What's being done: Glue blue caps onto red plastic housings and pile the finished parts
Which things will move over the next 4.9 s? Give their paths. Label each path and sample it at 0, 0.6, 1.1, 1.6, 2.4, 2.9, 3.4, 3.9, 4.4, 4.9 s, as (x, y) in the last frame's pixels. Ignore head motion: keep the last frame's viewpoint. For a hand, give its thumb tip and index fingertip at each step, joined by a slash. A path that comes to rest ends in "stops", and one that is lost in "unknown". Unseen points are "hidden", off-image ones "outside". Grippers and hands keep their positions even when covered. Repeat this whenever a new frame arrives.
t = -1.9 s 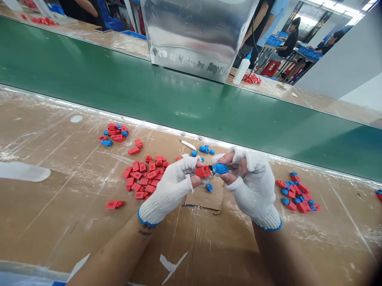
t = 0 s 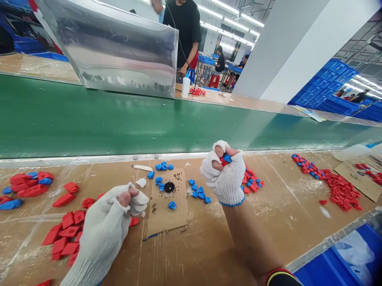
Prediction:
red plastic housing: (223, 161) (223, 162) (249, 150) hidden hidden hidden hidden hidden hidden hidden
blue plastic cap: (227, 158) (226, 159) (252, 149) hidden hidden hidden hidden hidden hidden hidden
red plastic housing: hidden hidden hidden hidden (89, 188) (136, 216) (139, 214) (120, 193) (116, 186) (115, 185)
blue plastic cap: hidden hidden hidden hidden hidden (188, 206) (153, 205) (169, 185) (168, 187) (173, 183)
right hand: (227, 145)/(222, 158) (225, 144)/(222, 157) (246, 138)/(246, 147) unknown

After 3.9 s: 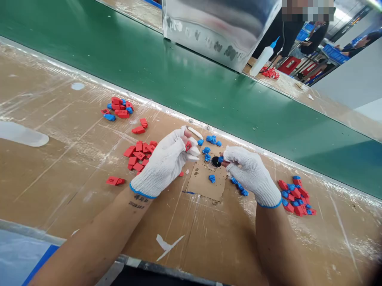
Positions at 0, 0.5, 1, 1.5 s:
red plastic housing: (188, 145) (186, 138) stops
right hand: (230, 164)/(230, 168) (226, 163)/(228, 169) (230, 163)/(226, 161) (227, 162)/(225, 161)

